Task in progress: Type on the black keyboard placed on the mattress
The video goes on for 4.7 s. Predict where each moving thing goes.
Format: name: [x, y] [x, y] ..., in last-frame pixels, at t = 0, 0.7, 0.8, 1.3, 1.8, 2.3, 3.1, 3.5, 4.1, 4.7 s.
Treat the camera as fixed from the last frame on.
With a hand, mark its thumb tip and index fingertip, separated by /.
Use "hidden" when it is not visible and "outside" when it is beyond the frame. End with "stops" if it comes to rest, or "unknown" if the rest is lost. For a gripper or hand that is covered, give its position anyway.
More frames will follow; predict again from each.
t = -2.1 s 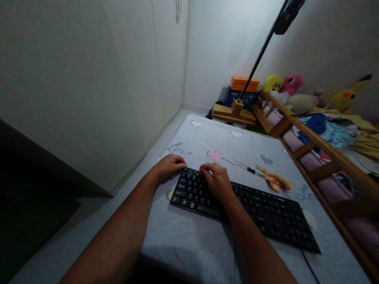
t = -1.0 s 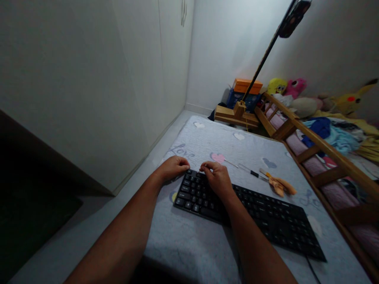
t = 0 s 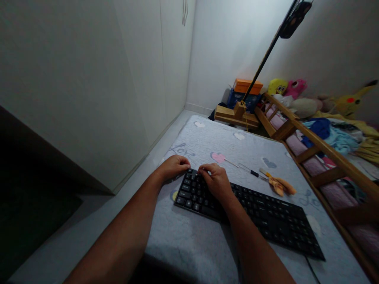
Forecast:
small white cleaning swab: [203, 173] [202, 173] [203, 173] [208, 173] [206, 173] [201, 171] [197, 171] [195, 169] [193, 168] [192, 168]
right hand: [201, 171]/[196, 172] [202, 171]/[197, 172] [202, 172]/[197, 172] [206, 172]/[202, 174] [207, 168]/[203, 170] [201, 166]/[197, 168] [196, 169]/[191, 170] [197, 165]/[192, 167] [195, 164]/[188, 167] [194, 164]/[188, 166]

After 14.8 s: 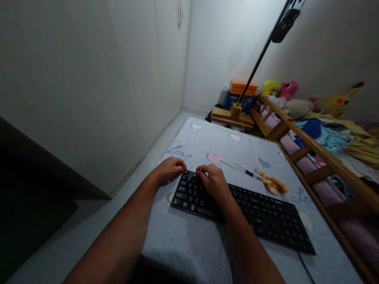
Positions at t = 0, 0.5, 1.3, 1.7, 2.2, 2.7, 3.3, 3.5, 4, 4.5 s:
small white cleaning swab: [198, 173] [229, 179] [240, 176] [239, 177] [237, 171] [241, 174] stops
left hand: [182, 171]/[186, 173] [183, 169]/[186, 169] [186, 162]/[186, 161] [187, 161]/[187, 161] [188, 162]/[188, 162] [188, 163]/[187, 163] [190, 163]/[188, 166] stops
right hand: [199, 171]/[194, 173] [232, 176]/[228, 177] [246, 176]/[242, 175] [245, 177]/[239, 176] [246, 175]/[238, 172] [255, 176]/[249, 173] [281, 188]/[278, 186] [267, 184]/[272, 176] [269, 182]/[269, 183] [270, 183]/[270, 185]

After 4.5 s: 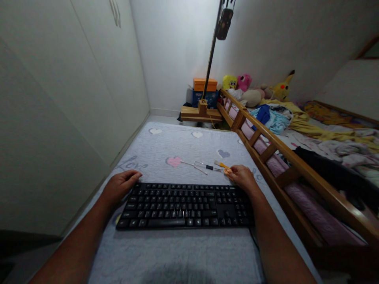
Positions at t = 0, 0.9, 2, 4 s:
right hand: [228, 172]/[229, 174] [232, 175]/[230, 174] [359, 206]/[350, 204] unknown

